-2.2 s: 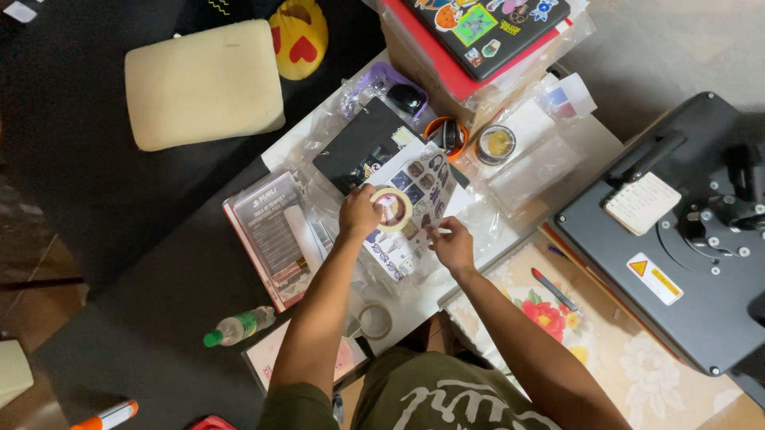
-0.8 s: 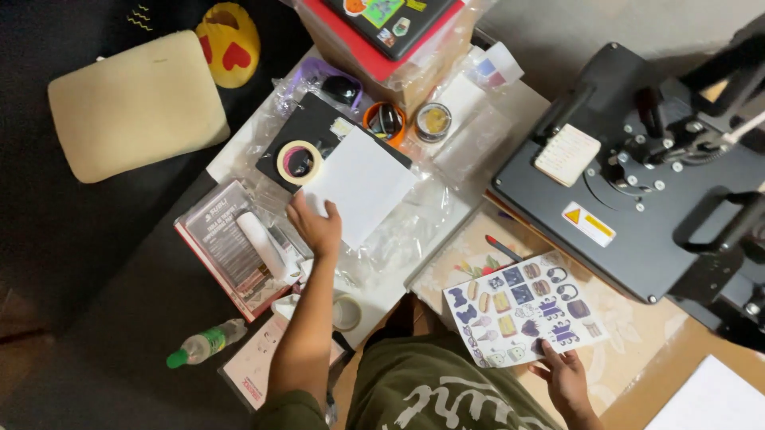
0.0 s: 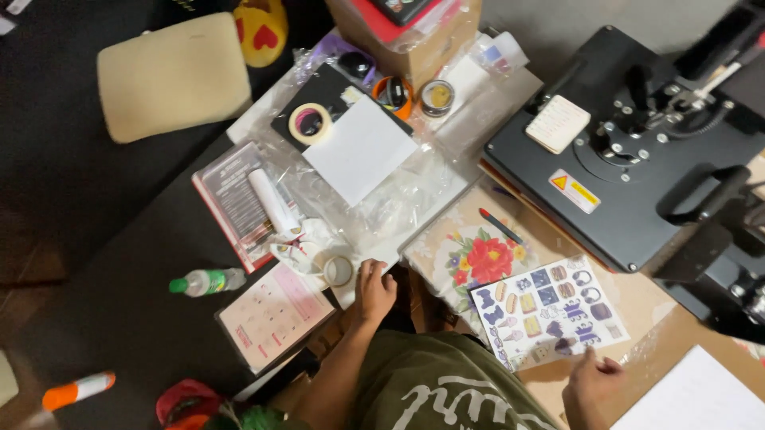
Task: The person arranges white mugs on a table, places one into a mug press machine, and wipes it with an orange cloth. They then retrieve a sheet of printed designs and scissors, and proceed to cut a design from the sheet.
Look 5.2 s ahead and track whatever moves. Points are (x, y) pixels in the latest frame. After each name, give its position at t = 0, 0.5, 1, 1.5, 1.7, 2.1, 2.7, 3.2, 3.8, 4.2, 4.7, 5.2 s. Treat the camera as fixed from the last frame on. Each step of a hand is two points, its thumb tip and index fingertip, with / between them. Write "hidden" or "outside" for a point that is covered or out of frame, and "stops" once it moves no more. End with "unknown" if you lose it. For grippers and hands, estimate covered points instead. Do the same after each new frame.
masking tape roll: (310, 123) (310, 123) (310, 123) (310, 123) (310, 123) (313, 122) (320, 129) (308, 132) (179, 164) (61, 283) (104, 331) (153, 293)
sheet of printed designs: (547, 313) (531, 293) stops
black binder with white sheet: (343, 134) (343, 134) (343, 134) (344, 130) (346, 130) (345, 135) (351, 147) (340, 152) (218, 184) (103, 296) (136, 339) (189, 299)
left hand: (388, 274)/(386, 266) (376, 297)/(373, 294) (364, 252)/(359, 244) (349, 182)/(332, 179) (347, 171)/(334, 177) (341, 161)/(329, 176) (337, 171)/(328, 180) (315, 176)/(315, 183) (204, 219)/(197, 235) (100, 333)/(92, 346) (124, 370)/(121, 380) (177, 334)/(165, 343)
right hand: (594, 343)/(604, 358) (490, 239)/(498, 241) (426, 149)/(433, 143) (391, 133)/(403, 115) (384, 128)/(395, 114) (377, 128)/(394, 119) (375, 144)/(401, 137) (372, 156)/(395, 146) (266, 190)/(285, 169) (157, 301)/(178, 272) (178, 349)/(195, 311) (222, 337)/(222, 307)

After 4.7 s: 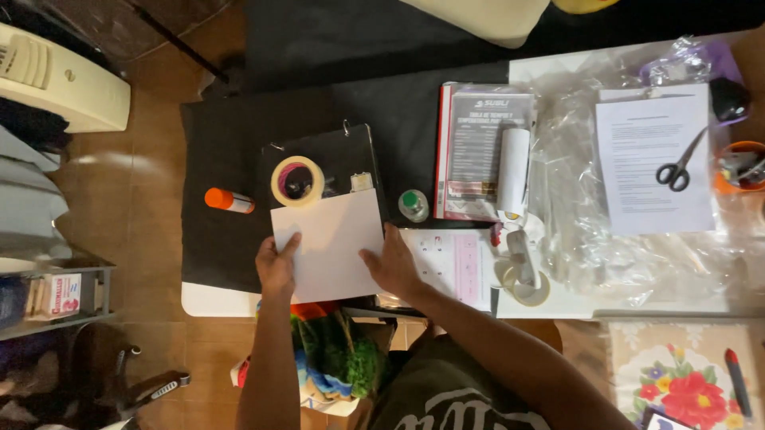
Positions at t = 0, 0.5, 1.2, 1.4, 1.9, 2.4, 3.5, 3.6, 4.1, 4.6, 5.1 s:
masking tape roll: (296, 180) (332, 166) (332, 166) (332, 166) (332, 166) (332, 166) hidden hidden hidden hidden hidden
black binder with white sheet: (325, 213) (349, 191) (349, 195) (349, 195) (349, 195) (349, 195) hidden hidden hidden hidden hidden
black-handled scissors: (679, 166) (679, 166) (679, 166) (679, 166) (670, 164) (659, 254) outside outside outside outside outside
left hand: (301, 232)/(289, 237) (326, 216)/(306, 212) (380, 246)/(366, 240) (418, 273)/(409, 268) (515, 367)/(504, 362) (570, 350)/(554, 334) outside outside outside outside outside
right hand: (360, 253)/(386, 225) (381, 261)/(392, 231) (566, 307)/(560, 306) (649, 218)/(658, 223) (647, 177)/(669, 179) (643, 267)/(652, 267) outside outside outside outside outside

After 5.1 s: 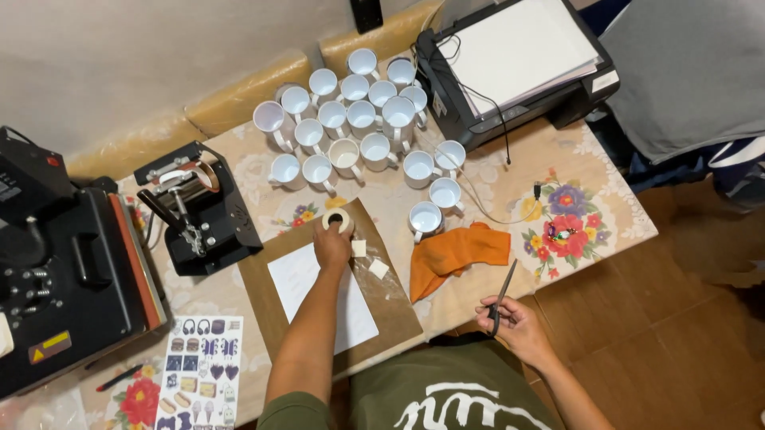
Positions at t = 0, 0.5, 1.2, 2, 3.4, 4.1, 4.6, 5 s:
black-handled scissors: (498, 302) (483, 256) (459, 245) (467, 234) (421, 244) (449, 241) (441, 226) (451, 224)
roll of white labels: (337, 222) (416, 249) (432, 250) (426, 252) (402, 275) (404, 262) (412, 256) (409, 253)
left hand: (349, 228)/(343, 225) (415, 267)/(411, 258) (439, 268)/(431, 259) (438, 260)/(407, 238) (427, 289)/(387, 275) (401, 243)/(390, 232) (415, 246)/(405, 233) (410, 245)/(406, 234)
right hand: (479, 324)/(481, 308) (460, 285)/(466, 235) (436, 269)/(455, 223) (445, 255)/(453, 208) (415, 261)/(421, 234) (445, 256)/(440, 236) (430, 238)/(443, 210) (439, 235)/(450, 214)

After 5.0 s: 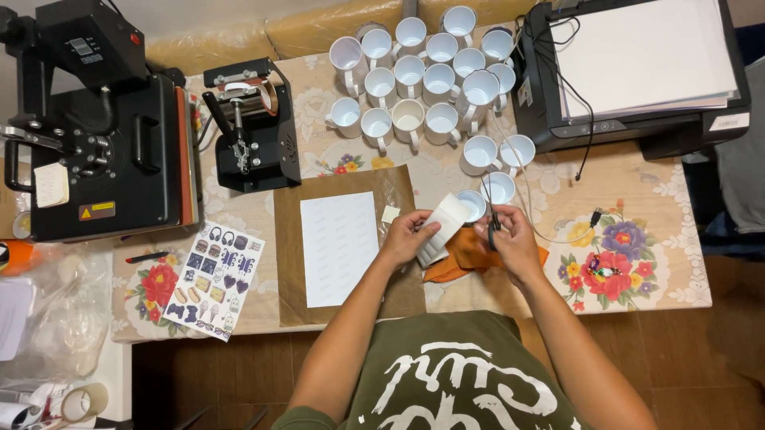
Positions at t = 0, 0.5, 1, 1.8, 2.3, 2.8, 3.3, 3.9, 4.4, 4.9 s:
black-handled scissors: (491, 221) (474, 255) (473, 252) (471, 253) (471, 254) (467, 227) (400, 161) (408, 202) (441, 262) (457, 275)
roll of white labels: (438, 234) (437, 241) (437, 240) (436, 240) (435, 241) (420, 247) (408, 262) (405, 263) (409, 255) (423, 254)
cream-white mug: (408, 117) (408, 117) (408, 117) (408, 117) (408, 117) (408, 117) (408, 120) (416, 163) (425, 185) (425, 185)
left hand: (441, 227)/(441, 215) (441, 229)/(437, 211) (439, 231)/(436, 213) (438, 230)/(436, 213) (436, 229)/(433, 214) (395, 211)/(388, 205) (372, 250)/(364, 246) (376, 246)/(368, 240) (398, 242)/(393, 231) (423, 242)/(421, 231)
right hand: (475, 227)/(493, 209) (472, 266)/(464, 264) (471, 261)/(465, 259) (468, 262)/(462, 261) (467, 263)/(462, 262) (452, 243)/(450, 225) (408, 176)/(404, 150) (413, 216)/(407, 190) (430, 278)/(435, 258) (453, 283)/(444, 284)

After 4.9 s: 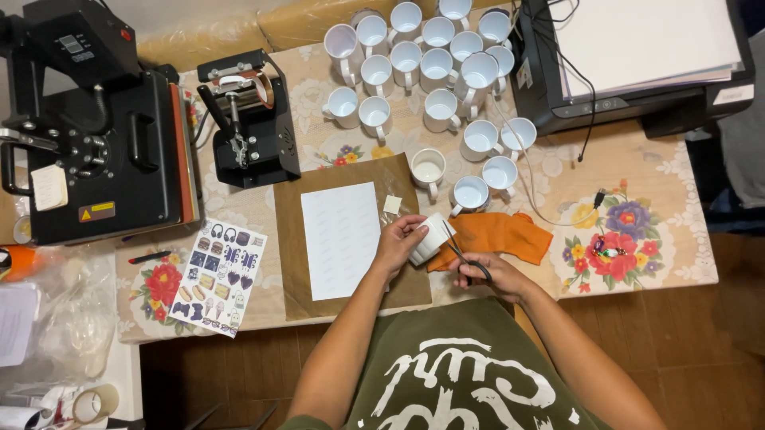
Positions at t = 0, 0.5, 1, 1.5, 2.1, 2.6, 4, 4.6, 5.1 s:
right hand: (460, 267)/(451, 268) (452, 260)/(444, 262) (450, 258)/(445, 258) (449, 262)/(446, 259) (446, 262)/(445, 257) (445, 261)/(445, 254) (458, 273)/(455, 264) (452, 264)/(449, 262) (451, 267)/(450, 263)

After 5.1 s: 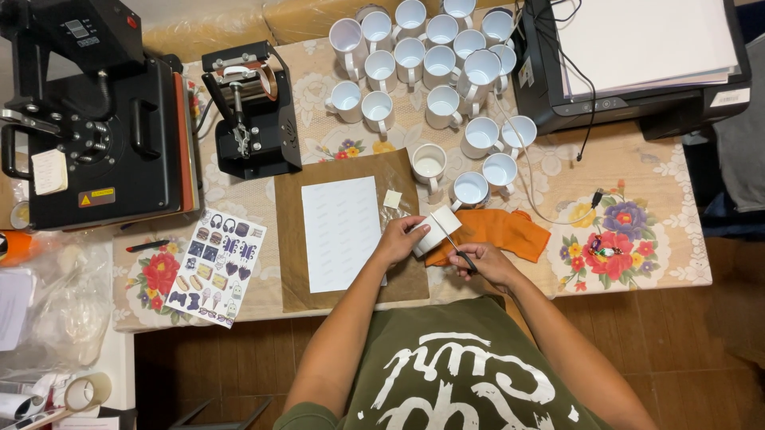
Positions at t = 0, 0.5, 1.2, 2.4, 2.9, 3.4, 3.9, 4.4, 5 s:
black-handled scissors: (457, 248) (457, 249) (462, 242) (473, 257) (461, 250) stops
right hand: (449, 259)/(448, 256) (449, 261)/(448, 255) (450, 249)/(450, 242) (465, 266)/(464, 263) (452, 257)/(451, 258) (452, 256)/(449, 257) (450, 256)/(449, 256) (449, 260)/(449, 256) (450, 264)/(450, 257)

